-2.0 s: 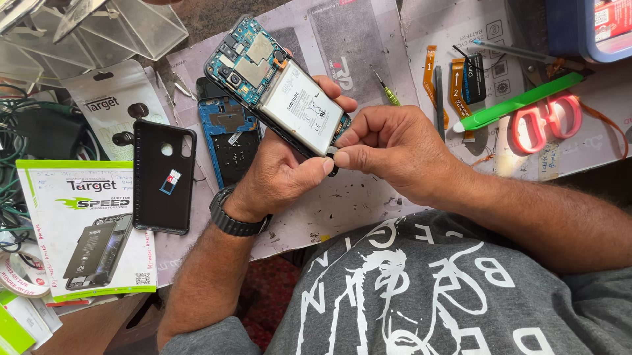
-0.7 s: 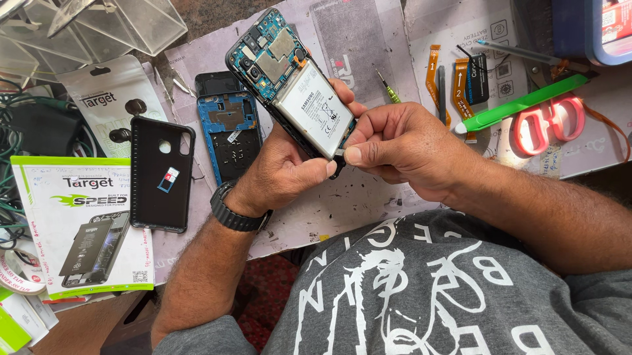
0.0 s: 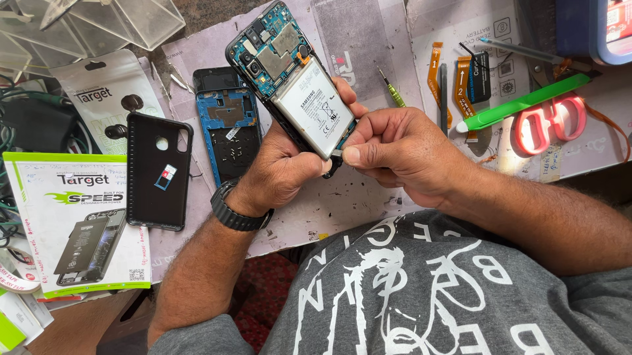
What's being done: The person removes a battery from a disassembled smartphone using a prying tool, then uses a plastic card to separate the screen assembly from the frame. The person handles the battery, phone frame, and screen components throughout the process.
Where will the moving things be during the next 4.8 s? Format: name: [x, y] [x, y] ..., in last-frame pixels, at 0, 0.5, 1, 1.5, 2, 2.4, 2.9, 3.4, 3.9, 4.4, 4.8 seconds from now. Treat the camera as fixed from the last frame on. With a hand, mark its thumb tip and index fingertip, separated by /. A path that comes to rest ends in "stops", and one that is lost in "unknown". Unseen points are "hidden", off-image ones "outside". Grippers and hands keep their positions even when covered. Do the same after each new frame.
opened smartphone with exposed circuit board: [291, 85] [281, 89] [283, 90] [278, 88] [283, 95] [275, 105] [269, 110] [266, 111] [266, 109] [263, 107] [262, 104]
silver Samsung battery: [314, 106] [298, 105] [300, 106] [297, 106] [298, 121] [288, 130] [286, 134] [283, 135] [282, 131] [281, 127] [279, 121]
flat metal prying tool: [337, 153] [358, 130] [351, 126] [349, 123] [345, 147] [338, 155] [337, 151] [335, 151] [339, 144] [331, 139] [328, 131]
left hand: [313, 167]/[340, 94] [301, 165]/[329, 88] [302, 167]/[326, 80] [307, 165]/[308, 54] [243, 143]/[317, 80] [182, 138]/[252, 40] [179, 97]/[240, 59] [174, 98]/[239, 60] [171, 97]/[234, 60] [172, 104]/[228, 61] [170, 99]/[222, 58]
right hand: [352, 152]/[354, 159] [372, 142]/[383, 138] [366, 134]/[379, 132] [356, 133]/[367, 132] [354, 157]/[366, 151] [347, 164]/[361, 158] [346, 158]/[354, 149] [341, 153]/[356, 147] [349, 150]/[363, 145] [341, 141]/[355, 140] [335, 135]/[346, 131]

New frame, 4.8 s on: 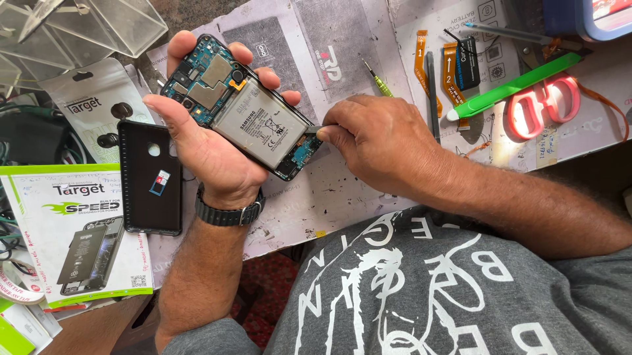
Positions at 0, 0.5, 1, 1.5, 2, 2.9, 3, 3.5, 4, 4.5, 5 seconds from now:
opened smartphone with exposed circuit board: [242, 107] [244, 112] [253, 119] [254, 118] [257, 120] [257, 121] [259, 123] [269, 130] [266, 128] [272, 129] [272, 129]
silver Samsung battery: [261, 123] [261, 131] [271, 141] [271, 140] [272, 143] [275, 145] [276, 147] [285, 153] [281, 151] [286, 153] [288, 152]
flat metal prying tool: [313, 130] [315, 135] [322, 148] [318, 144] hidden hidden hidden [324, 142] [318, 138] stops
left hand: [146, 108]/[196, 63] [142, 111]/[200, 61] [158, 112]/[226, 66] [159, 108]/[230, 65] [164, 109]/[232, 69] [173, 115]/[240, 66] [178, 115]/[247, 69] [188, 120]/[258, 75] [177, 115]/[252, 78] [191, 113]/[262, 78] [197, 112]/[267, 75]
right hand: [320, 134]/[331, 129] [317, 140]/[329, 135] [327, 152]/[333, 148] [322, 144]/[330, 143] [319, 146]/[329, 136] [336, 143]/[328, 140] [322, 146]/[341, 138] [331, 147]/[330, 141] [326, 137]/[333, 130] [333, 139]/[341, 141] [331, 134]/[346, 132]

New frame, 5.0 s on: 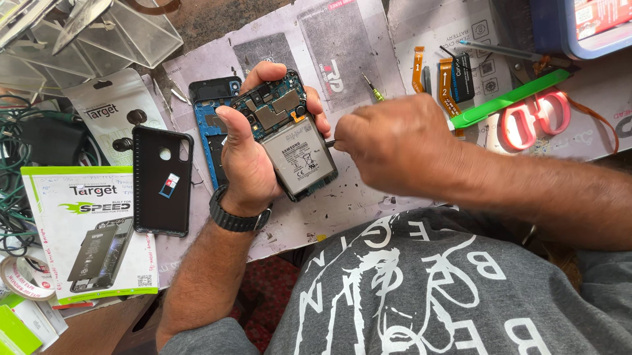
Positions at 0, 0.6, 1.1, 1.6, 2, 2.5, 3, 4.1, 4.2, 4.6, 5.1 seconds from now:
opened smartphone with exposed circuit board: [284, 134] [280, 134] [283, 132] [277, 131] [273, 133] [278, 138] [273, 138] [277, 130] [279, 126] [299, 119] [306, 128]
silver Samsung battery: [298, 156] [294, 157] [295, 152] [284, 137] [280, 140] [281, 140] [281, 144] [296, 153] [300, 149] [321, 143] [327, 150]
flat metal prying tool: [330, 143] [326, 143] [327, 142] [321, 127] [321, 132] [319, 132] [351, 125] [309, 155] [316, 147] [340, 144] [349, 149]
left hand: [217, 116]/[281, 84] [204, 108]/[272, 84] [206, 102]/[271, 80] [210, 86]/[255, 62] [196, 87]/[252, 63] [200, 86]/[259, 66] [190, 96]/[248, 63] [227, 129]/[254, 62] [258, 139]/[250, 55] [323, 182]/[269, 58] [322, 191]/[281, 68]
right hand: [338, 141]/[353, 140] [337, 149]/[340, 144] [333, 148]/[337, 142] [326, 134]/[338, 124] [321, 142]/[334, 133] [318, 141]/[343, 133] [348, 140]/[354, 116] [313, 191]/[298, 100] [314, 188]/[300, 97] [322, 188]/[314, 95] [328, 192]/[331, 106]

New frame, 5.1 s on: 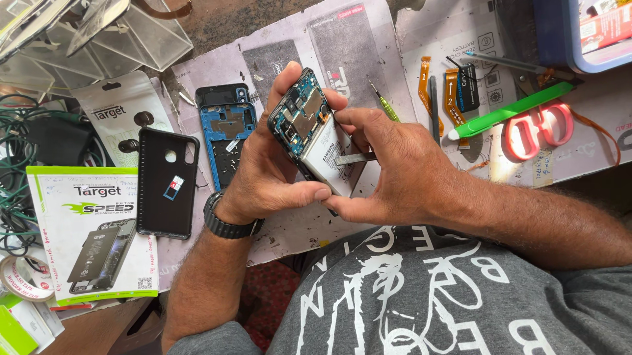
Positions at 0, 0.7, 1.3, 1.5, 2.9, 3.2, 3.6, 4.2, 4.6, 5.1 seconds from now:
opened smartphone with exposed circuit board: [315, 136] [316, 140] [314, 141] [302, 139] [174, 121] [180, 120] [185, 120] [225, 127] [326, 153] [327, 174]
silver Samsung battery: [334, 158] [339, 160] [340, 152] [346, 147] [373, 115] [342, 127] [344, 107] [356, 74] [364, 71] [341, 84]
flat metal prying tool: [354, 158] [359, 159] [356, 141] [370, 140] hidden [397, 83] [394, 63] [426, 41] [434, 47] [407, 76]
left hand: [328, 198]/[294, 78] [326, 194]/[298, 79] [322, 178]/[294, 74] [305, 170]/[282, 70] [142, 110]/[143, 26] [176, 105]/[155, 17] [184, 106]/[163, 20] [214, 99]/[234, 64] [328, 125]/[311, 109] [314, 125]/[302, 103]
right hand: [333, 199]/[339, 116] [340, 202]/[345, 122] [341, 192]/[343, 113] [356, 185]/[352, 107] [408, 109]/[356, 124] [364, 122]/[360, 117] [360, 100]/[355, 94] [385, 69]/[376, 71] [392, 77]/[386, 73] [366, 98]/[361, 93]

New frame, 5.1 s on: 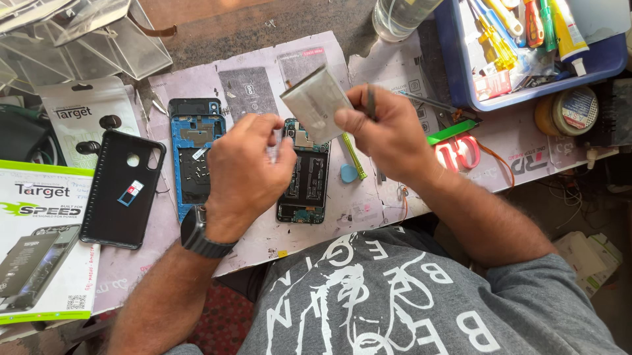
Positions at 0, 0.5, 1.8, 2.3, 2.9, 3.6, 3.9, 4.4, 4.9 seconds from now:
silver Samsung battery: [318, 104] [282, 136] [299, 158] [295, 151] [277, 137] [159, 164] [158, 206] [137, 223] [108, 168]
flat metal prying tool: [371, 102] [335, 104] [350, 205] [350, 202] hidden hidden [344, 107] [321, 127] [320, 132]
left hand: [292, 136]/[282, 116] [288, 134]/[287, 129] [298, 163]/[296, 150] [289, 152]/[286, 145] [280, 146]/[273, 130] [142, 164]/[150, 149] [145, 202]/[147, 196] [118, 220]/[118, 205] [80, 165]/[85, 159]
right hand: [338, 116]/[333, 113] [298, 146]/[307, 100] [315, 182]/[307, 158] [315, 160]/[321, 156] [291, 146]/[299, 132] [338, 109]/[328, 103] [333, 135]/[327, 127] [324, 150]/[313, 125] [326, 151]/[316, 130]

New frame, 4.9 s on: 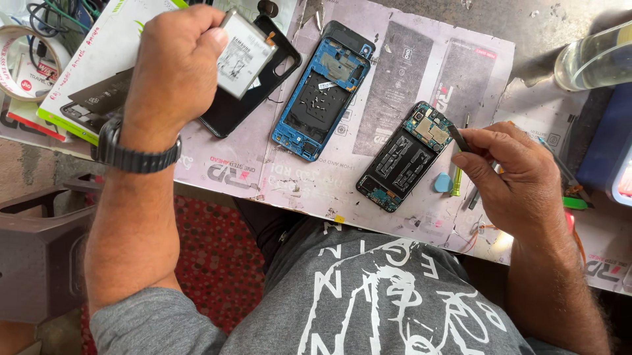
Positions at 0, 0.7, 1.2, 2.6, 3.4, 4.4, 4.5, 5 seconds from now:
opened smartphone with exposed circuit board: [406, 157] [406, 157] [406, 157] [406, 157] [433, 148] [433, 151] [433, 149] [430, 132]
silver Samsung battery: [242, 54] [270, 45] [282, 55] stops
flat metal prying tool: [459, 139] [475, 152] [494, 135] [476, 119] [486, 73] stops
small yellow-green screwdriver: [457, 177] [457, 177] [457, 177] [479, 156] hidden [480, 174] stops
left hand: [221, 34]/[224, 31] [233, 36]/[238, 29] [295, 146]/[303, 123] [381, 210]/[399, 142] [377, 197]/[391, 122] [422, 103]/[458, 139] [421, 103]/[458, 134] [405, 85]/[451, 115]
right hand: [453, 159]/[457, 135] [472, 170]/[478, 149] [485, 150]/[497, 135] [467, 153]/[473, 142] [453, 127]/[461, 102] [471, 126]/[469, 129] [473, 126]/[474, 126] [418, 196]/[433, 181]

